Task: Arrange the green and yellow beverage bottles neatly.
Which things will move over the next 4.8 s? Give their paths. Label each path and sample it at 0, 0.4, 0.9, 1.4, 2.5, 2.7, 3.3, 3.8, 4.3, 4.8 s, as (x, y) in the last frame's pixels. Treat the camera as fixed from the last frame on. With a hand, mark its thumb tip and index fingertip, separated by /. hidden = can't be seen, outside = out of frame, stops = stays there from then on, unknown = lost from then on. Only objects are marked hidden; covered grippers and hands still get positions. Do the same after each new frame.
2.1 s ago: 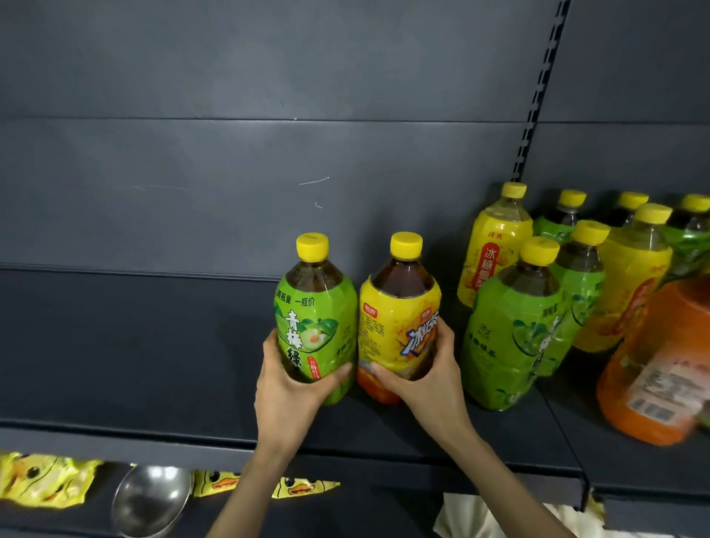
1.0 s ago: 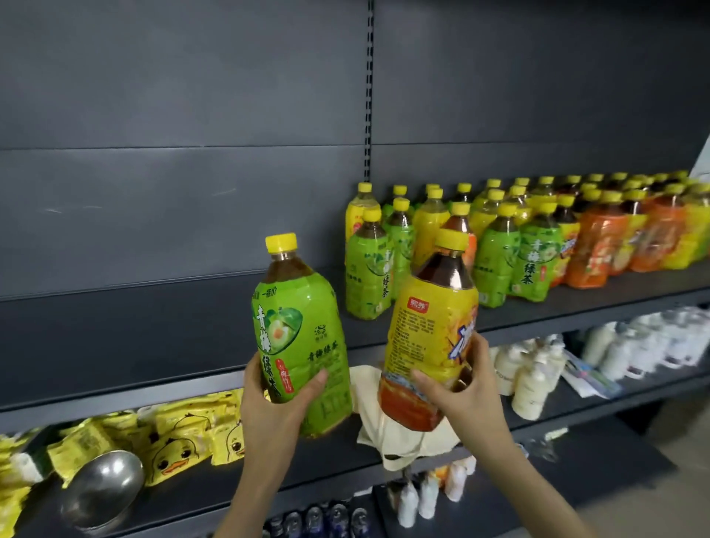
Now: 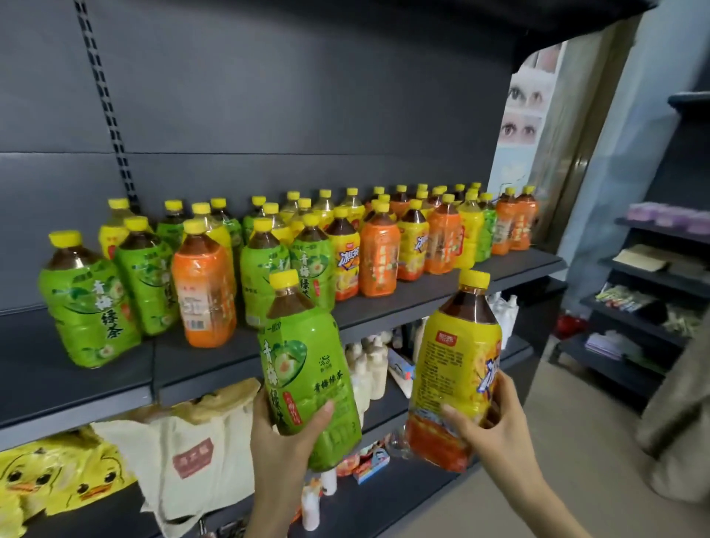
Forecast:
green plum tea bottle: (308, 375) (364, 324) (386, 278) (392, 266) (375, 268) (371, 265) (369, 258) (376, 256) stops
yellow-labelled iced black tea bottle: (455, 374) (481, 330) (472, 286) (461, 249) (437, 245) (437, 244) (429, 245) stops
left hand: (330, 406)/(287, 372) (388, 343)/(345, 317) (413, 292)/(374, 274) (424, 277)/(381, 265) (410, 277)/(364, 277) (406, 273)/(361, 274) (403, 271)/(356, 264) (397, 276)/(373, 253) (385, 291)/(366, 280) (387, 342)/(350, 334)
right hand: (436, 427)/(465, 367) (458, 345)/(484, 327) (464, 294)/(478, 283) (465, 261)/(467, 244) (434, 260)/(458, 227) (435, 263)/(457, 229) (426, 263)/(448, 229) (425, 264)/(447, 231) (449, 265)/(444, 252) (491, 284)/(470, 268)

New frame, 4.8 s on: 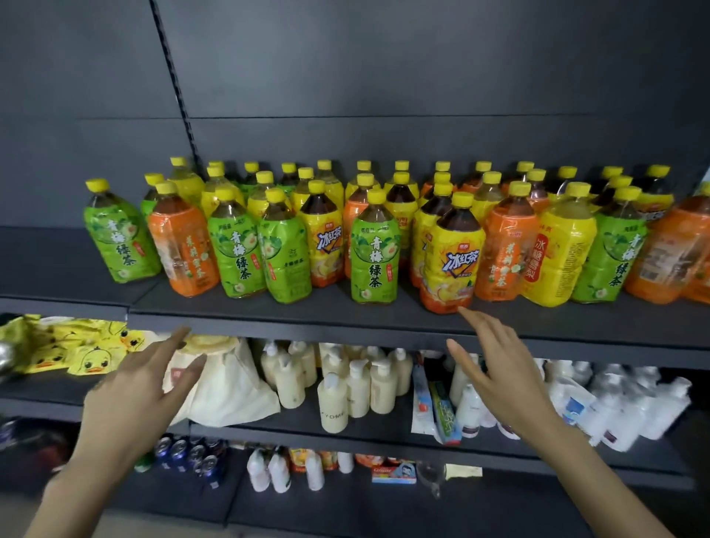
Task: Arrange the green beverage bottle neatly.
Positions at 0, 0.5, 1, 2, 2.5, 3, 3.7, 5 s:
green plum tea bottle: (120, 234) (120, 234) (120, 234) (119, 235) (91, 231) (95, 226) (86, 234) (195, 226)
green plum tea bottle: (152, 205) (152, 205) (152, 205) (140, 217) (165, 224) (157, 228) (107, 241) (257, 270)
left hand: (206, 356)/(186, 331) (71, 379)/(60, 345) outside (104, 244)/(101, 211) (74, 243)/(76, 209) (83, 243)/(84, 212) (69, 248)/(84, 227) (191, 247)/(190, 220)
right hand: (450, 343)/(457, 306) (320, 357)/(340, 315) (122, 341)/(179, 305) (111, 217)/(137, 194) (137, 210)/(170, 192) (123, 233)/(165, 209) (70, 248)/(120, 220) (215, 271)/(279, 254)

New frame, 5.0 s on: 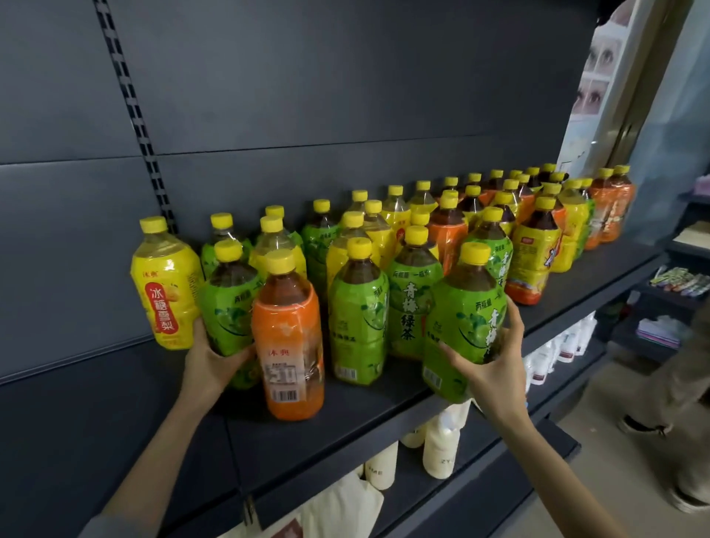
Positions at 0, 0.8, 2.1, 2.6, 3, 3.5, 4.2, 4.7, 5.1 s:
green plum tea bottle: (465, 324) (461, 283) stops
yellow pear drink bottle: (167, 286) (167, 286) (167, 286) (168, 284) (166, 284) (121, 336) (218, 377) (475, 352) (614, 337)
orange jasmine tea bottle: (288, 338) (288, 338) (292, 324) (294, 324) stops
left hand: (259, 346)/(223, 308) (247, 327)/(219, 296) (234, 348)/(197, 318) (186, 311)/(117, 285) (204, 296)/(137, 284) (172, 347)/(83, 331) (274, 427)/(190, 335) (492, 414)/(394, 327) (591, 366)/(527, 299)
right hand: (440, 345)/(503, 293) (440, 300)/(491, 266) (266, 319)/(281, 267) (265, 321)/(280, 271) (268, 324)/(284, 270) (276, 330)/(287, 273) (331, 321)/(337, 283) (447, 375)/(462, 306) (583, 322)/(576, 286)

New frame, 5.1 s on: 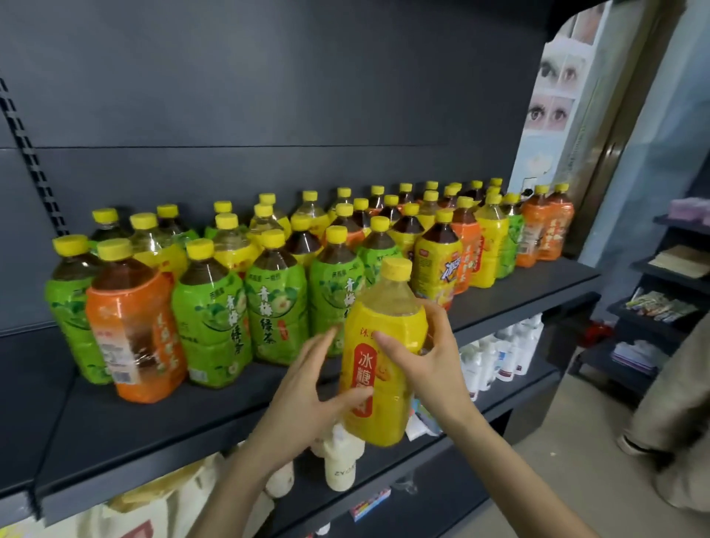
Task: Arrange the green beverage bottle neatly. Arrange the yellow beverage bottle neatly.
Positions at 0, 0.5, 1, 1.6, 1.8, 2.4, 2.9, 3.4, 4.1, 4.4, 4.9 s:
yellow pear drink bottle: (383, 355) (462, 286) (490, 264) (496, 258) (500, 257) (503, 259) (510, 257) (485, 272) (485, 272) hidden hidden
orange jasmine tea bottle: (133, 325) (133, 325) (133, 325) (133, 325) (133, 325) (133, 325) (133, 325) (133, 325) (140, 324) (137, 325) (60, 360)
left hand: (378, 384)/(341, 311) (369, 278)/(338, 232) (370, 278)/(327, 236) (362, 285)/(328, 248) (363, 281)/(331, 249) (395, 283)/(338, 266) (374, 314)/(334, 281) (285, 347)/(249, 309) (175, 309)/(82, 307) (169, 333)/(99, 303) (53, 389)/(24, 329)
right hand: (373, 338)/(402, 301) (456, 271)/(485, 251) (482, 249)/(504, 233) (492, 249)/(500, 225) (497, 246)/(502, 226) (498, 264)/(512, 234) (482, 294)/(493, 264) (377, 294)/(369, 266) (314, 256)/(327, 215) (202, 281)/(202, 233) (181, 322)/(178, 235)

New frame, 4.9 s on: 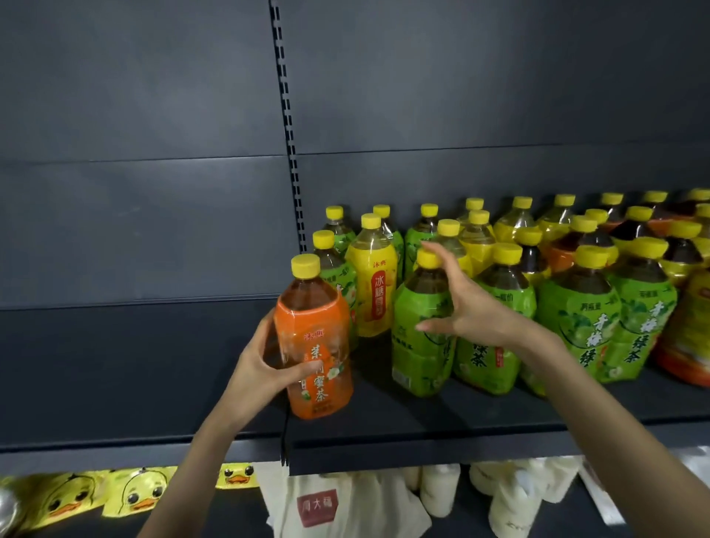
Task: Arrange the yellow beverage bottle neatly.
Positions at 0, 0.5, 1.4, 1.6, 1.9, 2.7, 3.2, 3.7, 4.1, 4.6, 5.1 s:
green plum tea bottle: (336, 280) (336, 280) (336, 280) (336, 280) (331, 279) (335, 273) (329, 256) stops
orange jasmine tea bottle: (313, 339) (309, 334) (264, 328) stops
green plum tea bottle: (424, 325) (408, 323) (413, 323) (413, 323) (413, 323) (413, 323) (413, 323) (414, 324) (414, 326) (398, 255) (386, 274)
yellow pear drink bottle: (372, 277) (372, 277) (372, 277) (372, 273) (373, 276) (381, 279) (374, 288) (356, 309) (349, 323) (349, 334) (346, 331)
left hand: (321, 369)/(292, 306) (311, 364)/(294, 307) (239, 241)/(207, 213) (332, 230)/(304, 188) (350, 288)/(304, 255) (343, 283)/(314, 242) (382, 274)/(346, 243) (366, 291)/(337, 252) (376, 316)/(330, 265) (366, 337)/(329, 276) (364, 339)/(327, 279)
right hand: (412, 328)/(416, 240) (379, 317)/(408, 241) (386, 220)/(378, 204) (363, 236)/(356, 214) (364, 232)/(358, 220) (377, 239)/(376, 225) (370, 246)/(361, 237) (402, 307)/(413, 239) (408, 274)/(402, 260) (393, 190)/(390, 190) (370, 235)/(377, 230)

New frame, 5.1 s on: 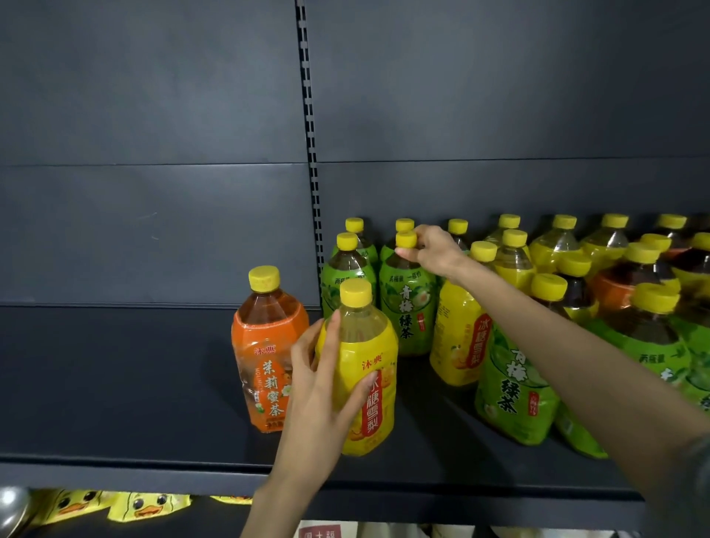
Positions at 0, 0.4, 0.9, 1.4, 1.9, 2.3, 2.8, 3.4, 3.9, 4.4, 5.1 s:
green plum tea bottle: (407, 296) (409, 298) (421, 282) stops
yellow pear drink bottle: (358, 369) (359, 363) (364, 350) (359, 339) stops
green plum tea bottle: (525, 364) (525, 364) (525, 364) (533, 364) (540, 362) (540, 364) (534, 357) (475, 315) (475, 312) stops
yellow pear drink bottle: (465, 318) (465, 318) (465, 318) (465, 318) (476, 313) (465, 338) (461, 377) (442, 380) (438, 378) (436, 373) (435, 371)
yellow pear drink bottle: (514, 266) (514, 266) (514, 266) (514, 266) (514, 266) (514, 266) (514, 266) (514, 266) (514, 266) (509, 292) (519, 289)
left hand: (377, 380)/(340, 310) (365, 366)/(336, 306) (357, 353)/(348, 304) (435, 324)/(422, 279) (495, 311)/(450, 261) (490, 330)/(436, 277) (486, 390)/(437, 305) (458, 392)/(421, 316) (440, 383)/(433, 326) stops
right hand: (391, 252)/(399, 247) (400, 267)/(410, 237) (524, 316)/(563, 276) (506, 350)/(561, 289) (511, 353)/(568, 286) (508, 350)/(566, 288) (506, 347)/(554, 284) (466, 312)/(489, 243) (473, 296)/(470, 237) (500, 251)/(509, 226) (530, 246)/(520, 230)

